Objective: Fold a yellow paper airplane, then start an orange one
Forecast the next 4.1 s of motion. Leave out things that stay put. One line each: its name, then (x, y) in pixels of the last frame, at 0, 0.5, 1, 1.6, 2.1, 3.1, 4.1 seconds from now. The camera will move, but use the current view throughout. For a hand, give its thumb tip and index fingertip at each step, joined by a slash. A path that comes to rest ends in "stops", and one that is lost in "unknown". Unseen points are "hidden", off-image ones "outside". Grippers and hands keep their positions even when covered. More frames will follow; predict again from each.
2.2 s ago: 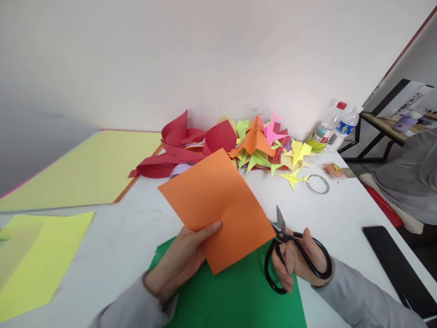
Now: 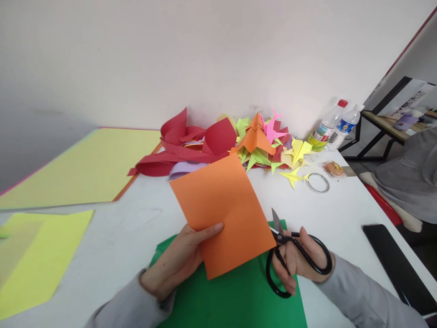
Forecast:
right hand: (298, 224)/(259, 241) (301, 224)/(268, 248) (299, 227)/(263, 246) (303, 223)/(283, 266) (299, 226)/(272, 258) (302, 225)/(273, 253) (302, 226)/(284, 263)

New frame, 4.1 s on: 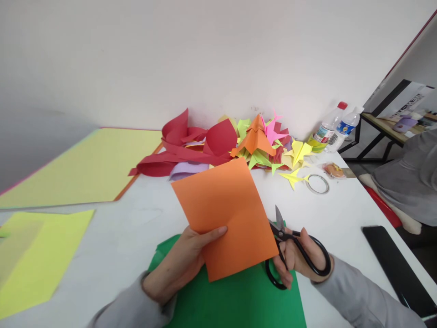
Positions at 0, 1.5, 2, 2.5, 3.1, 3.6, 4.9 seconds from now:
orange paper sheet: (227, 218) (232, 230) (235, 234) (235, 232) (231, 229) (232, 230) (235, 237)
left hand: (230, 224)/(228, 208) (224, 225)/(224, 207) (229, 225)/(228, 209) (227, 223)/(227, 208) (220, 221)/(222, 204) (226, 223)/(225, 207) (231, 226)/(229, 210)
right hand: (302, 227)/(284, 264) (299, 233)/(269, 254) (299, 233)/(262, 244) (299, 229)/(260, 222) (297, 227)/(259, 226) (298, 228)/(260, 226) (300, 233)/(258, 234)

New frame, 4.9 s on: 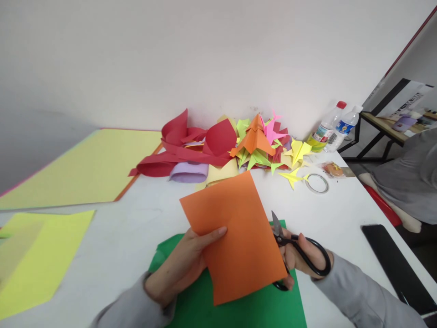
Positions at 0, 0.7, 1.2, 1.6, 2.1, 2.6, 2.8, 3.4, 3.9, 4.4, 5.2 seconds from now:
orange paper sheet: (235, 237) (230, 229) (236, 238) (234, 236) (234, 236) (240, 244) (238, 248) (237, 246) (235, 244) (240, 251) (244, 256)
left hand: (231, 225)/(229, 209) (226, 222)/(222, 205) (231, 228)/(230, 213) (230, 226)/(228, 211) (230, 228)/(229, 212) (228, 229)/(231, 218) (223, 224)/(227, 211) (229, 224)/(228, 214) (227, 223)/(226, 212) (231, 226)/(232, 219) (234, 230)/(234, 218)
right hand: (299, 232)/(257, 233) (302, 227)/(261, 225) (299, 229)/(260, 232) (302, 225)/(261, 230) (302, 224)/(259, 235) (298, 222)/(260, 229) (299, 227)/(259, 233) (300, 225)/(261, 228) (302, 224)/(260, 227) (300, 224)/(260, 228) (299, 221)/(262, 226)

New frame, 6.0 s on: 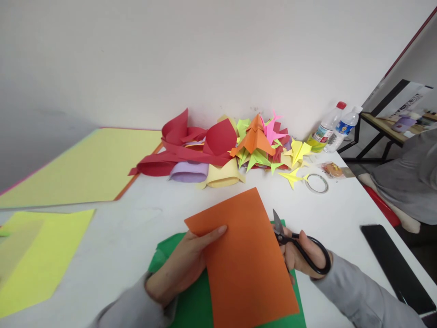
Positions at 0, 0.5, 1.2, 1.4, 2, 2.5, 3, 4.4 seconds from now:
left hand: (231, 225)/(232, 220) (227, 221)/(226, 212) (231, 226)/(231, 217) (230, 224)/(230, 215) (234, 228)/(234, 215) (232, 225)/(232, 215) (235, 229)/(235, 217) (230, 224)/(234, 224)
right hand: (299, 228)/(261, 230) (303, 222)/(260, 223) (301, 224)/(262, 227) (302, 222)/(262, 221) (301, 224)/(262, 225) (303, 221)/(263, 223) (301, 222)/(262, 225) (305, 219)/(263, 220)

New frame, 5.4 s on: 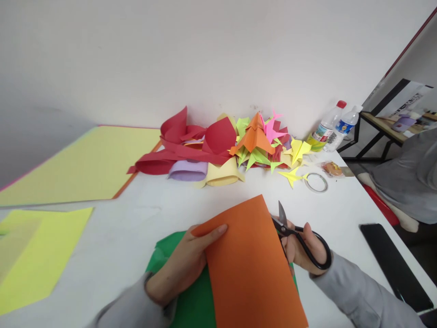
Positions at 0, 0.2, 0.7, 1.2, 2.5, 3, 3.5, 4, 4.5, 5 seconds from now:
black-handled scissors: (290, 233) (289, 233) (289, 234) (290, 232) (290, 231) (292, 229) (292, 228) (330, 192) (323, 185) (326, 189)
orange paper sheet: (249, 265) (248, 265) (252, 268) (250, 267) (253, 273) (253, 273) (252, 273) (249, 261) (246, 259) (248, 252)
left hand: (233, 225)/(238, 224) (232, 224)/(236, 224) (237, 230)/(241, 234) (235, 228)/(240, 230) (239, 235)/(244, 236) (238, 235)/(244, 234) (238, 233)/(245, 234) (235, 225)/(237, 226) (231, 223)/(235, 215) (226, 225)/(232, 212)
right hand: (304, 219)/(263, 227) (305, 217)/(263, 227) (301, 219)/(262, 228) (305, 218)/(262, 221) (305, 220)/(265, 224) (306, 217)/(273, 230) (308, 215)/(267, 210) (321, 188)/(330, 186) (322, 188)/(327, 182) (307, 196)/(308, 189)

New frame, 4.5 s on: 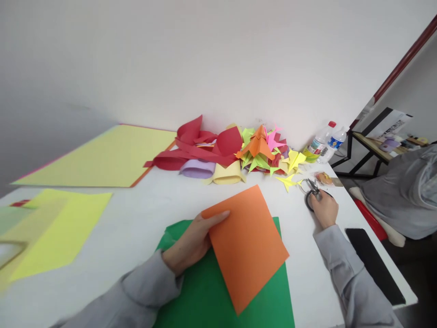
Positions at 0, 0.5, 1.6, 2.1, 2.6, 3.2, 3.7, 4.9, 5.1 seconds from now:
orange paper sheet: (244, 244) (246, 239) (267, 213) (265, 218) (263, 217) (248, 217) (250, 215) (245, 225) (248, 218)
orange paper sheet: hidden hidden (131, 208) (110, 205) (99, 207) (81, 211) stops
left hand: (234, 212)/(237, 209) (231, 212)/(234, 205) (119, 206)/(111, 207) (77, 201)/(83, 181) unknown
right hand: (314, 194)/(318, 190) (299, 198)/(300, 193) (286, 208)/(286, 209) (283, 209)/(283, 211) (282, 209)/(282, 212) (275, 221)/(275, 220) (279, 210)/(281, 215) (264, 227)/(264, 219) (267, 221)/(268, 215)

